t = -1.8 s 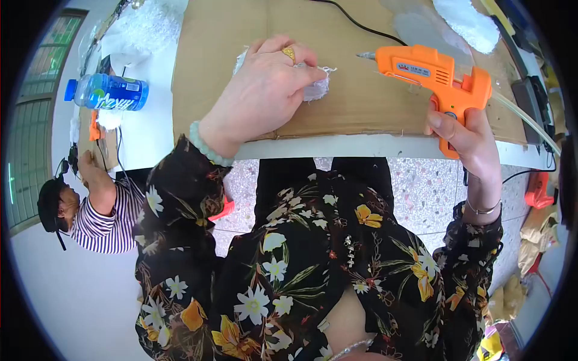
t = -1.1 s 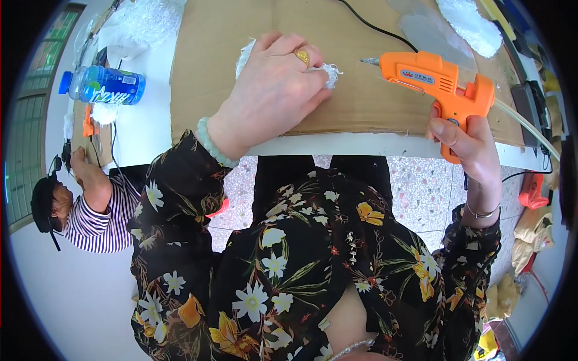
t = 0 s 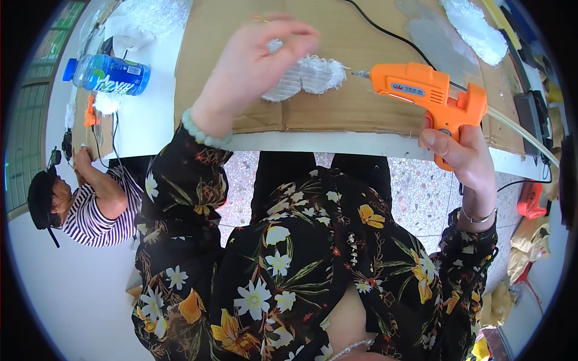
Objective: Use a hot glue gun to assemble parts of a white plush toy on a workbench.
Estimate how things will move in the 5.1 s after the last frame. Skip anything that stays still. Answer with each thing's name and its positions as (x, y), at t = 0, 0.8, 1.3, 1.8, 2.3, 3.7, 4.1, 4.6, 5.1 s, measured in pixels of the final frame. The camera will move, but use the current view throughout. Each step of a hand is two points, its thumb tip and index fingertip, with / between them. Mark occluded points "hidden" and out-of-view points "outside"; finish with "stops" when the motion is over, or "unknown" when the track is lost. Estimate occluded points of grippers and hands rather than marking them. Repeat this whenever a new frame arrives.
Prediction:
orange hot glue gun: (433, 90) (430, 68) (364, 24) (352, 39) (430, 91) (378, 110) (385, 117) (387, 116) (397, 110)
white plush fabric piece: (300, 76) (303, 66) (299, 65) (305, 65) (296, 74) (293, 80) (294, 80) (295, 80) (325, 90)
left hand: (313, 56)/(312, 48) (307, 97)/(308, 92) (309, 102)/(309, 104) (307, 107)/(314, 97) (290, 109)/(301, 101) (292, 118)/(297, 116) (290, 119)/(296, 116) (289, 120)/(298, 114) (307, 102)/(311, 96)
right hand: (426, 135)/(424, 112) (421, 113)/(419, 88) (345, 64)/(342, 58) (338, 91)/(340, 84) (422, 140)/(416, 107) (382, 144)/(388, 126) (389, 154)/(384, 121) (392, 151)/(391, 123) (401, 144)/(402, 120)

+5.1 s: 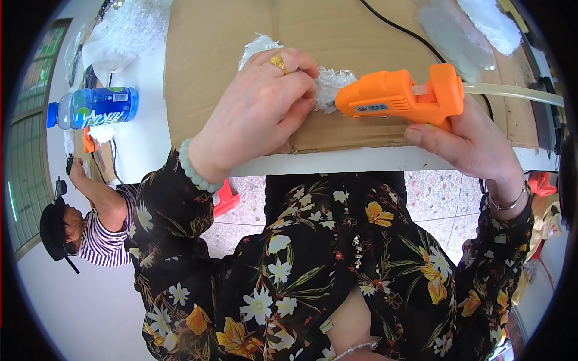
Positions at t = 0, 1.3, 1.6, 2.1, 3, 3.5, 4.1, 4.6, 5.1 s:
orange hot glue gun: (404, 96) (465, 102) (465, 107) (472, 106) (430, 86) (415, 83) (411, 86) (394, 91) (392, 93)
white plush fabric piece: (322, 85) (298, 81) (316, 81) (299, 80) (301, 77) (302, 78) (306, 75) (299, 76) (300, 76)
left hand: (304, 100)/(307, 94) (292, 49)/(305, 47) (333, 97)/(330, 61) (305, 27)/(307, 18) (288, 118)/(294, 108) (294, 127)/(300, 116) (301, 126)/(305, 119) (297, 129)/(301, 121) (297, 130)/(301, 122)
right hand: (413, 135)/(411, 106) (468, 145)/(451, 118) (467, 151)/(451, 117) (474, 151)/(458, 125) (435, 131)/(427, 101) (421, 125)/(421, 100) (422, 130)/(411, 90) (407, 134)/(397, 98) (406, 136)/(394, 98)

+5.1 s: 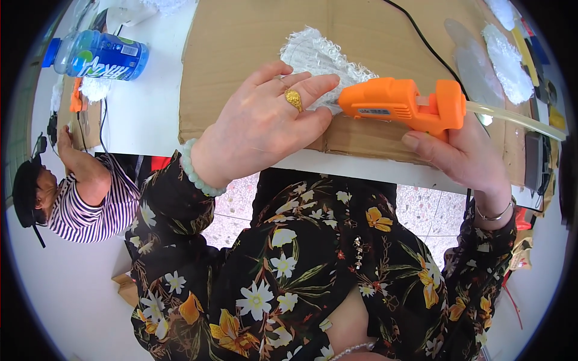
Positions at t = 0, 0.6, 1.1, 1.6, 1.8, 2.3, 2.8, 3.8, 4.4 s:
orange hot glue gun: (406, 103) (437, 95) (443, 99) (446, 100) (448, 100) (454, 97) (453, 103) (454, 92) (431, 79)
white plush fabric piece: (325, 66) (341, 73) (332, 77) (336, 72) (340, 81) (365, 89) (358, 88) (333, 70) (333, 70)
left hand: (308, 119)/(316, 112) (315, 93)/(315, 93) (313, 109)/(332, 102) (309, 97)/(332, 85) (306, 92)/(335, 80) (343, 97)/(349, 89) (351, 74)/(351, 64) (195, 114)/(206, 124) (265, 126)/(270, 113)
right hand: (413, 143)/(405, 108) (437, 136)/(437, 101) (440, 138)/(441, 101) (443, 136)/(443, 102) (444, 137)/(446, 101) (452, 135)/(447, 105) (448, 141)/(446, 112) (454, 131)/(448, 107) (431, 123)/(427, 89)

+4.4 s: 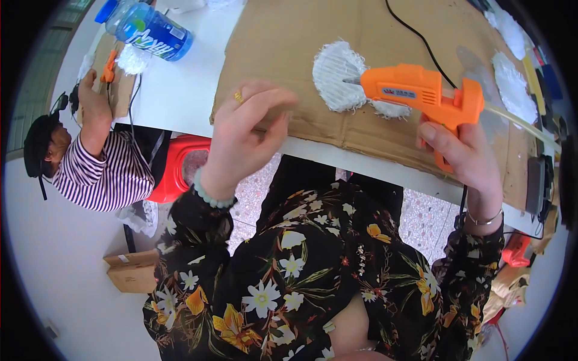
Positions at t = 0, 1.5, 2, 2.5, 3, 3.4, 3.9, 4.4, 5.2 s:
orange hot glue gun: (426, 93) (435, 130) (440, 130) (447, 129) (441, 129) (431, 130) (422, 130) (421, 127) (426, 128)
white plush fabric piece: (348, 79) (367, 101) (364, 101) (365, 100) (363, 101) (363, 101) (366, 100) (366, 98) (365, 95)
left hand: (282, 113)/(290, 101) (333, 148)/(338, 128) (333, 146)/(338, 126) (333, 146)/(338, 126) (332, 146)/(337, 126) (331, 148)/(337, 128) (322, 134)/(339, 116) (316, 116)/(343, 107) (345, 182)/(346, 168)
right hand: (424, 128)/(422, 102) (443, 167)/(437, 135) (448, 168)/(442, 135) (450, 164)/(446, 136) (447, 164)/(443, 136) (435, 166)/(435, 135) (428, 164)/(424, 135) (424, 161)/(424, 135) (429, 164)/(426, 136)

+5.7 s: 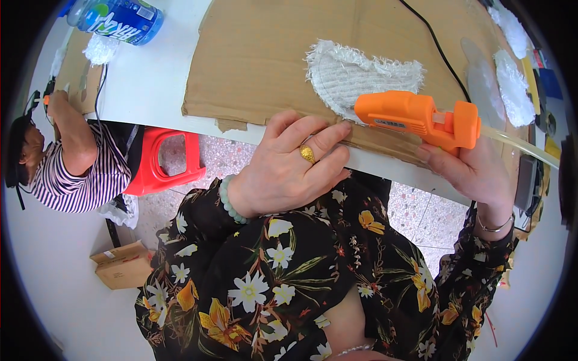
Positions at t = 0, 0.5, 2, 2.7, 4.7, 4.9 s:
orange hot glue gun: (421, 116) (414, 104) (422, 112) (430, 96) (457, 101) (456, 103)
left hand: (335, 170)/(338, 153) (336, 170)/(337, 155) (506, 131)/(490, 114) (521, 112)/(497, 104) (330, 115)/(340, 108) (331, 101)/(337, 97)
right hand: (421, 154)/(421, 130) (415, 144)/(414, 116) (401, 125)/(395, 101) (414, 113)/(408, 84) (453, 135)/(443, 115) (453, 137)/(443, 117)

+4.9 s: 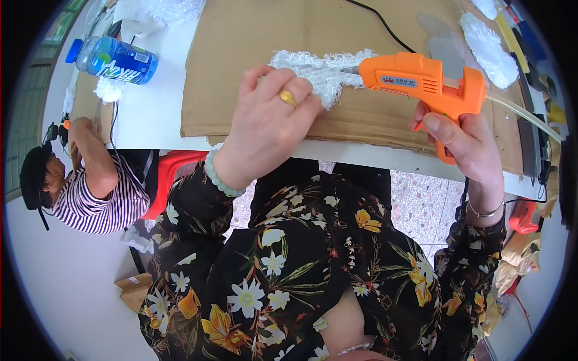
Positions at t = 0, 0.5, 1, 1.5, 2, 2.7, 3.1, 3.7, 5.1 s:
orange hot glue gun: (427, 81) (418, 87) (408, 41) (369, 24) (376, 11) outside outside (419, 2) (386, 90)
white plush fabric piece: (320, 74) (322, 68) (320, 65) (310, 48) (307, 37) (315, 41) (325, 42) (326, 44) (325, 67)
left hand: (307, 108)/(310, 103) (297, 85)/(301, 70) (298, 77)/(305, 21) (299, 64)/(293, 17) (298, 55)/(290, 17) (281, 22)/outside (299, 81)/(309, 48) (306, 86)/(310, 81) (305, 106)/(301, 111)
right hand: (429, 118)/(420, 100) (419, 125)/(410, 104) (415, 62)/(384, 66) (371, 35)/(344, 48) (371, 16)/(344, 27) outside outside/(354, 5) (407, 9)/(381, 11) (393, 122)/(393, 97)

